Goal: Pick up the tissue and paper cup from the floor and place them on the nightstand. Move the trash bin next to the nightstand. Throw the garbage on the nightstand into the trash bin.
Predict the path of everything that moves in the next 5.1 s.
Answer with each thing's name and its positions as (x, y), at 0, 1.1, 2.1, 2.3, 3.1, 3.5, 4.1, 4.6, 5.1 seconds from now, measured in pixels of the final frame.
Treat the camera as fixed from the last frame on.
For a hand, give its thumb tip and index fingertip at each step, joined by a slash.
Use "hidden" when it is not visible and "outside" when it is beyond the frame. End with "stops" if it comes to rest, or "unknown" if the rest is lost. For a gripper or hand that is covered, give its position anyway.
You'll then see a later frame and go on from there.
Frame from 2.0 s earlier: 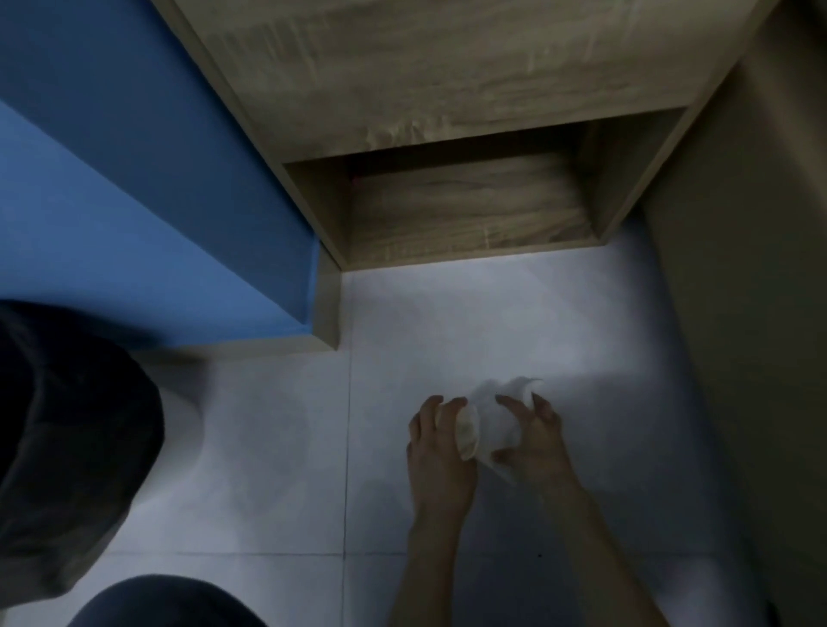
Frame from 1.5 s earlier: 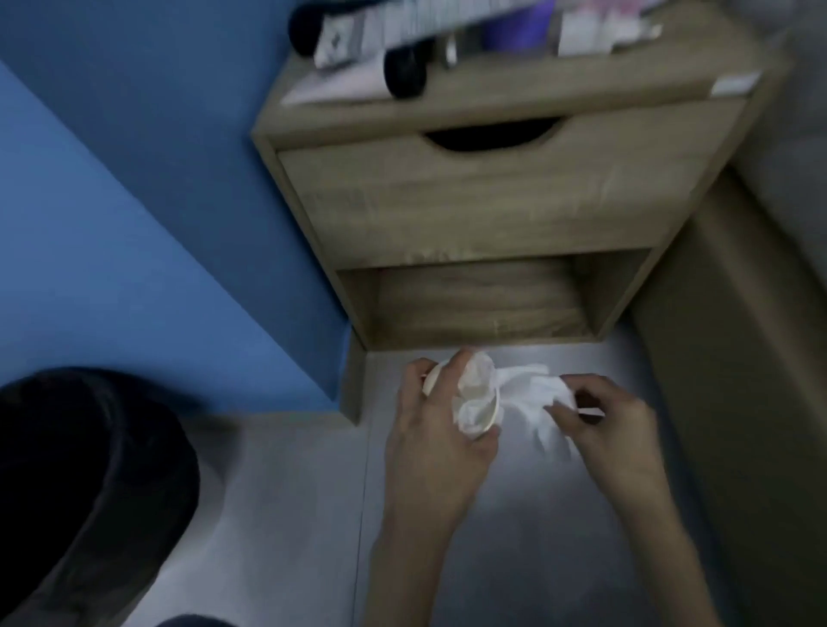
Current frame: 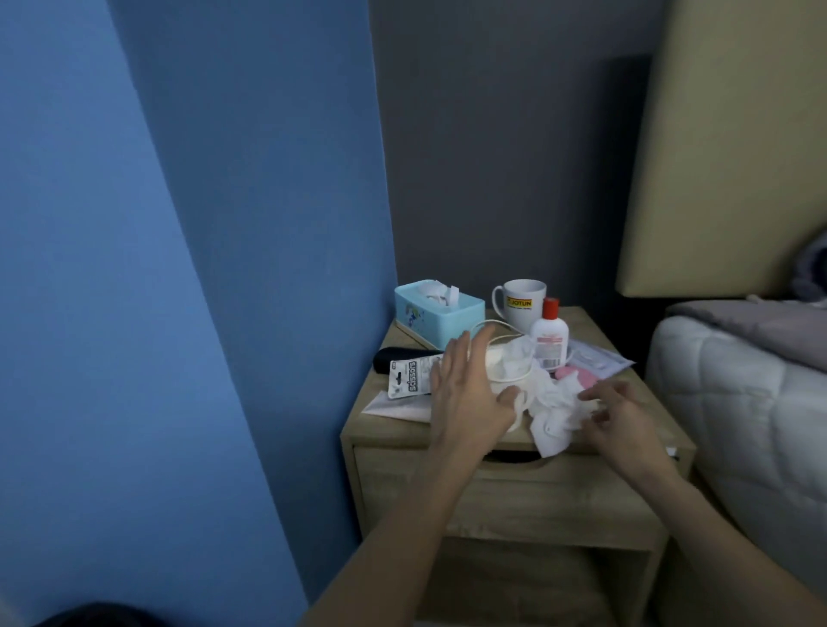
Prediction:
white paper cup: (505, 370) hidden (472, 411) stops
trash bin with black liner: (103, 615) (103, 615) (103, 615) (103, 615) outside outside outside outside outside
left hand: (517, 387)/(490, 323) outside (276, 597)/(153, 563) outside outside outside outside outside (543, 373)/(496, 338)
right hand: (589, 424)/(584, 397) outside (300, 475)/(188, 467) outside outside outside outside outside (585, 410)/(542, 376)

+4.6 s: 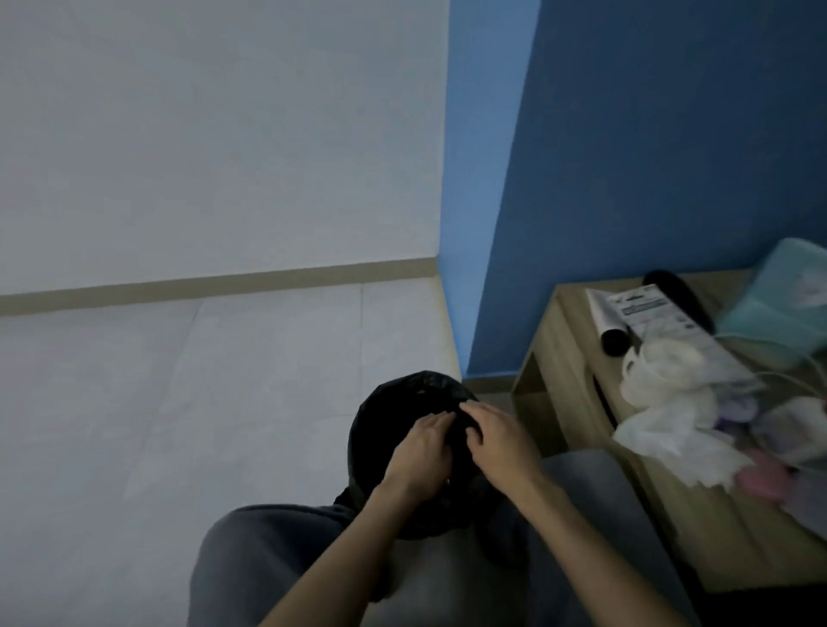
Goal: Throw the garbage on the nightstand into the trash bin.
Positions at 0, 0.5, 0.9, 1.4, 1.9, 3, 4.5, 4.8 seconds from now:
white paper cup: (662, 371) (662, 371) (655, 364) (495, 355) (399, 431) hidden hidden hidden
crumpled white tissue: (681, 442) (681, 442) (668, 431) (577, 379) (432, 426) hidden (414, 446) (414, 446)
scissors package: (678, 334) (678, 334) (678, 334) (678, 334) (678, 334) (678, 334) (509, 344) (433, 404)
left hand: (451, 437)/(461, 402) (673, 387)/(690, 334) (697, 387)/(666, 367) (528, 376)/(501, 366) (412, 435)/(391, 430) (454, 402)/(433, 373) (503, 339)/(510, 331) (414, 403)/(419, 402)
right hand: (476, 425)/(470, 397) (676, 450)/(703, 407) (700, 434)/(692, 415) (593, 398)/(591, 382) (436, 411)/(434, 412) (472, 398)/(470, 377) (528, 355)/(544, 327) (476, 408)/(490, 400)

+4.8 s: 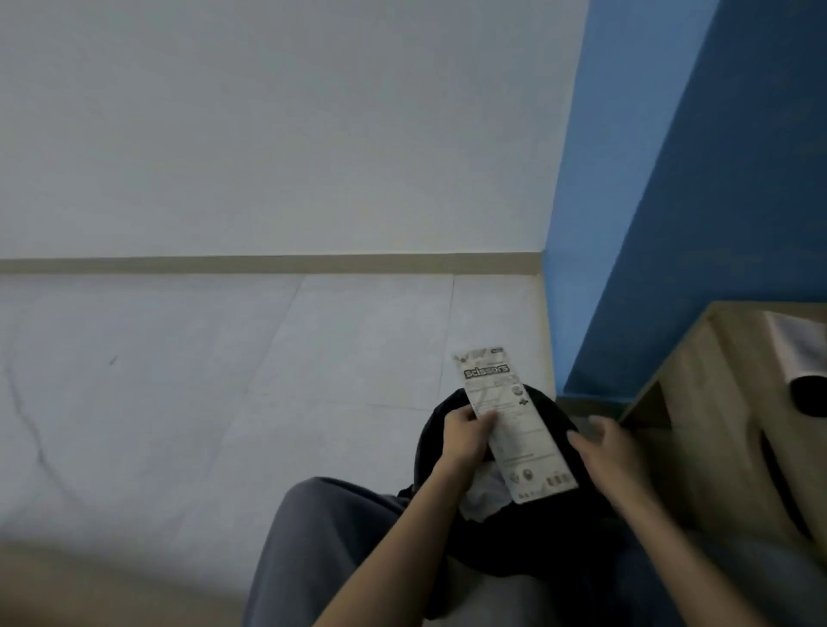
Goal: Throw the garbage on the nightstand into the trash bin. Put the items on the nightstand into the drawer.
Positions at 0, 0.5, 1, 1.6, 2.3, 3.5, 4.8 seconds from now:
trash bin with black liner: (504, 478) (501, 473) (487, 430) (494, 313) stops
scissors package: (514, 424) (496, 480) (494, 326) stops
wooden nightstand drawer: (724, 446) (724, 446) (724, 446) (724, 446) (724, 446) (733, 519) (666, 506)
left hand: (492, 422)/(498, 421) (487, 474)/(484, 479) (449, 470)/(437, 468) (451, 337)/(463, 340) (695, 426)/(706, 443) (783, 539)/(748, 520) outside
right hand: (570, 444)/(588, 436) (564, 534)/(568, 528) (535, 478)/(534, 478) (525, 346)/(519, 346) (693, 416)/(692, 395) outside outside

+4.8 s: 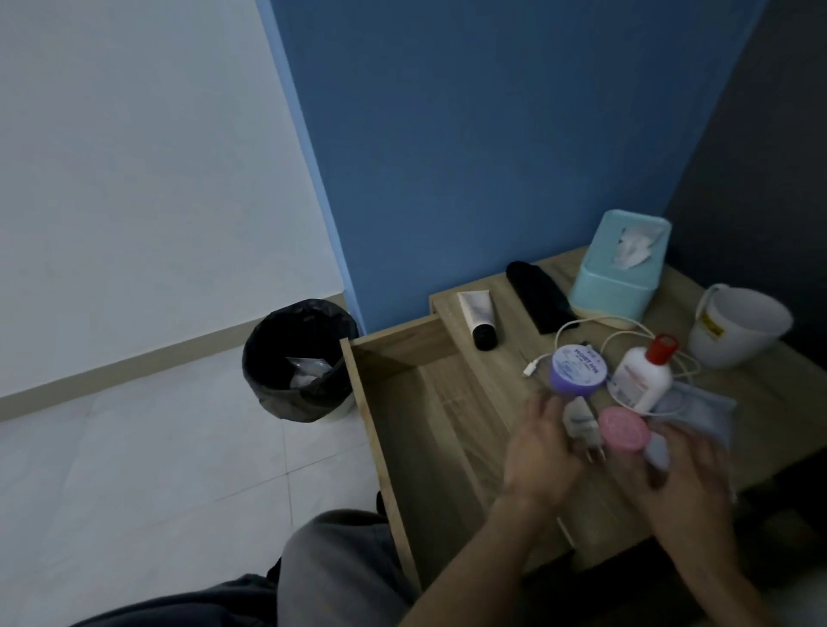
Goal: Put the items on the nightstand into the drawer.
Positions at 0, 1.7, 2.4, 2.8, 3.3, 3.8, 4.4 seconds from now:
white charger plug: (581, 424) hidden hidden hidden hidden hidden (429, 571)
purple jar: (578, 370) (578, 370) (578, 370) (584, 365) (568, 411) (492, 436) (418, 442)
pale wipes packet: (694, 424) (694, 424) (694, 424) (694, 445) (687, 478) (609, 477) (492, 436)
left hand: (586, 442)/(576, 397) (438, 497)/(432, 507) (557, 406)/(552, 368) (602, 396)/(592, 362) (592, 432)/(565, 379) (515, 457)/(483, 400) (453, 454)/(407, 407)
right hand: (631, 468)/(654, 448) (474, 525)/(471, 498) (668, 451)/(705, 438) (671, 473)/(714, 461) (686, 507)/(704, 514) (612, 516)/(614, 486) (508, 470)/(507, 442)

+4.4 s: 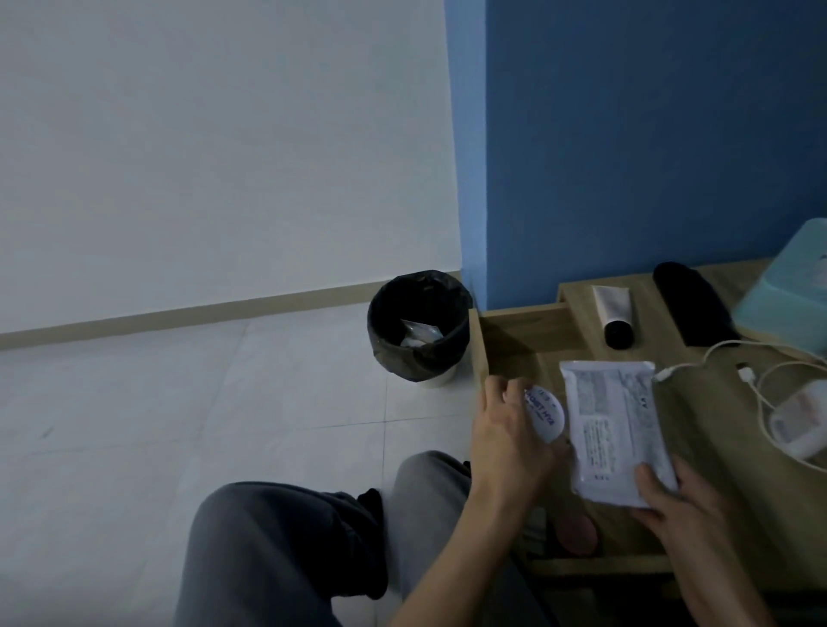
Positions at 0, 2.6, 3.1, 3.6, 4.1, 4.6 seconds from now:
purple jar: (540, 414) hidden (538, 431) stops
pale wipes packet: (616, 430) (565, 438) (575, 450) stops
cream tube with black cap: (614, 315) (614, 315) (614, 315) (611, 314) (585, 325) (531, 342)
white bottle with red cap: (802, 419) (802, 419) (802, 419) (820, 423) (738, 373) (601, 361)
left hand: (576, 434)/(534, 379) (565, 418)/(535, 382) (664, 354)/(650, 320) (623, 335)/(620, 316) (595, 338)/(570, 320) (560, 365)/(532, 344)
right hand: (632, 466)/(633, 441) (574, 443)/(584, 427) (810, 430)/outside (800, 414)/outside (730, 364)/(744, 353) (592, 354)/(597, 339)

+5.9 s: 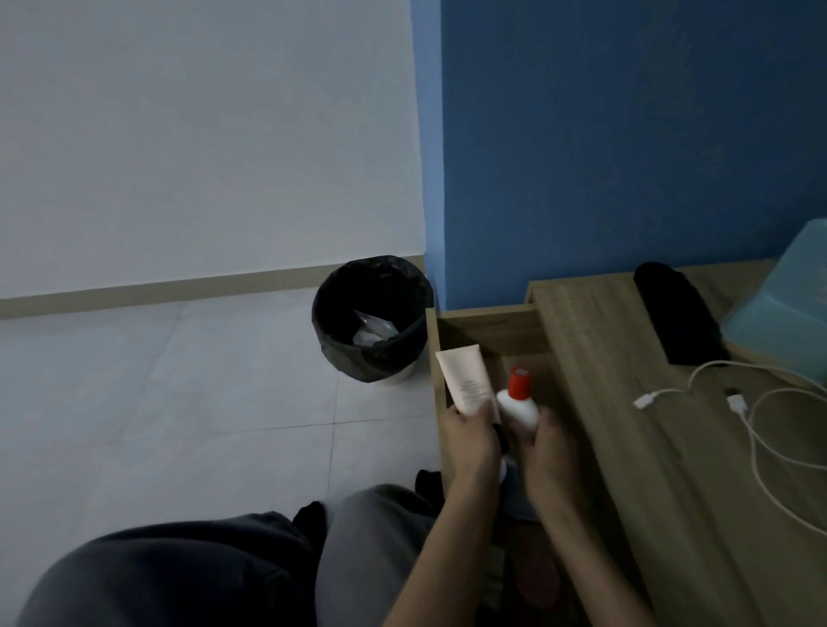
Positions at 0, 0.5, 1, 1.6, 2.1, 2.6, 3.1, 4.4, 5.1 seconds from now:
white bottle with red cap: (518, 405) (513, 375) (503, 380) (515, 386) stops
long black pouch: (680, 313) (680, 313) (680, 313) (680, 313) (681, 315) (678, 323) (666, 329) (518, 434) (526, 449)
left hand: (487, 405)/(472, 398) (478, 378)/(474, 382) (479, 379)/(483, 379) (698, 346)/(708, 317) (721, 364)/(716, 321) (704, 352)/(683, 340) (688, 371)/(644, 331) (554, 478)/(506, 453) (546, 492)/(501, 455)
right hand: (514, 421)/(527, 407) (507, 379)/(521, 370) (504, 380)/(498, 386) (756, 459)/(776, 432) (748, 448)/(748, 446) (741, 457)/(757, 442) (741, 456)/(760, 435) (607, 445)/(621, 411) (607, 446)/(623, 412)

